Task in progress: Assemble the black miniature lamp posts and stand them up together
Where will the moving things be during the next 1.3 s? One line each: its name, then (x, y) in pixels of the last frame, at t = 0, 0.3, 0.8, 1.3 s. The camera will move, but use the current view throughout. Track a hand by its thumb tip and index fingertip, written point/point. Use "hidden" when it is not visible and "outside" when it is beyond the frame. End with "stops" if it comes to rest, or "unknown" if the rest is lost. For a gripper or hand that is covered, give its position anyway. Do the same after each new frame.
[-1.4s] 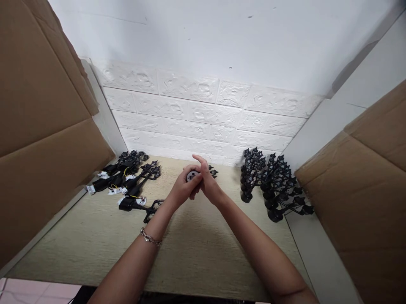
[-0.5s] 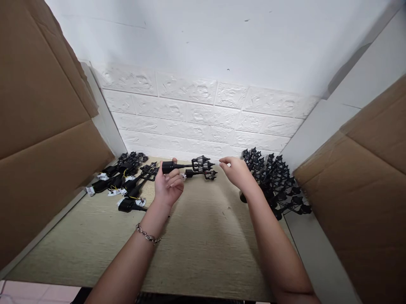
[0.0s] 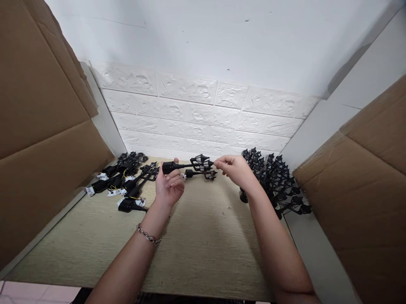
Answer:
black miniature lamp post: (188, 165) (193, 164) (229, 156) (233, 158)
left hand: (165, 164)/(177, 161) (175, 167)/(184, 166) (176, 168)/(184, 166) (177, 169)/(187, 168)
right hand: (216, 164)/(214, 168) (217, 155)/(217, 160) (234, 142)/(234, 143) (243, 146)/(243, 145)

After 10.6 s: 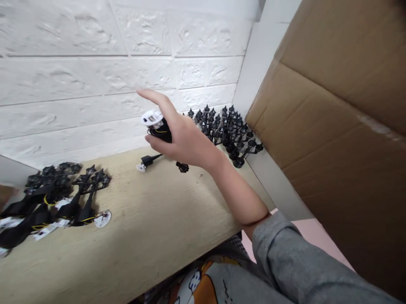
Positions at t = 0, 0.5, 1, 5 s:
black miniature lamp post: (166, 138) (165, 146) (187, 139) (150, 140)
right hand: (149, 134)/(126, 96) (152, 141)/(138, 101) (166, 145)/(168, 129) unknown

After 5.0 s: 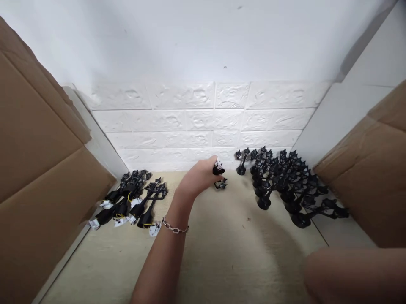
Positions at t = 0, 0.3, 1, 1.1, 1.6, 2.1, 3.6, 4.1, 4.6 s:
black miniature lamp post: (218, 168) (214, 160) (218, 160) (219, 161) (223, 166) (222, 167) (219, 168) (219, 164) (221, 159)
left hand: (222, 176)/(218, 172) (220, 166)/(222, 160) (220, 167)/(219, 155) (220, 170)/(221, 159) (232, 180)/(226, 164) (223, 177)/(232, 164) (228, 180)/(224, 168) (226, 169)/(231, 164) (224, 162)/(228, 150)

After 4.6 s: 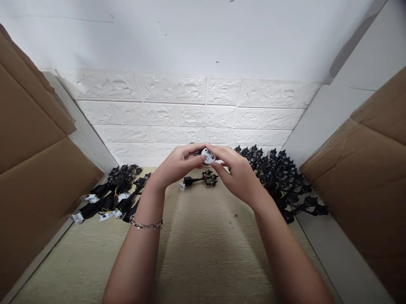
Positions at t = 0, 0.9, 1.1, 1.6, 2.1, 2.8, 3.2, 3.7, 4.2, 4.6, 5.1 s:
black miniature lamp post: (207, 156) (211, 152) (215, 151) (214, 148) (210, 151) (210, 157) (221, 158) (221, 162) (223, 158) stops
left hand: (210, 158)/(216, 147) (212, 155)/(216, 138) (217, 156)/(220, 138) (212, 149)/(215, 133) (210, 148)/(215, 137) (210, 147)/(216, 137) (215, 146)/(224, 143) (218, 148)/(228, 146) (219, 150)/(227, 145) (220, 150)/(225, 142) (216, 143)/(224, 138)
right hand: (215, 163)/(202, 146) (213, 158)/(208, 140) (219, 151)/(213, 135) (211, 157)/(212, 133) (212, 157)/(211, 145) (215, 150)/(204, 147) (226, 149)/(215, 155) (227, 148)/(216, 158) (229, 150)/(217, 160) (229, 151)/(217, 158) (228, 147)/(213, 152)

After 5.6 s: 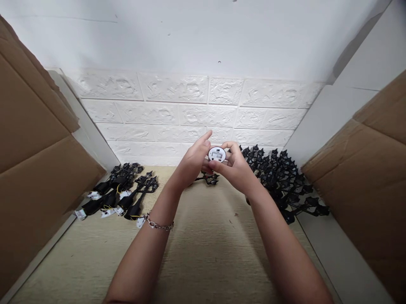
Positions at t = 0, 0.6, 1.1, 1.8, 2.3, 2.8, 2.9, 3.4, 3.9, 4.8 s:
black miniature lamp post: (217, 155) (215, 156) (217, 161) (223, 158) (227, 147) (226, 145) (226, 145) (224, 146) (239, 176) (229, 172)
left hand: (209, 140)/(211, 131) (216, 147)/(221, 143) (220, 150)/(223, 156) (220, 156)/(218, 161) (212, 159)/(220, 146) (207, 157)/(213, 143) (205, 155)/(211, 142) (207, 152)/(212, 143) (201, 173)/(201, 176) (230, 179)/(231, 179)
right hand: (212, 162)/(221, 151) (218, 151)/(213, 148) unknown

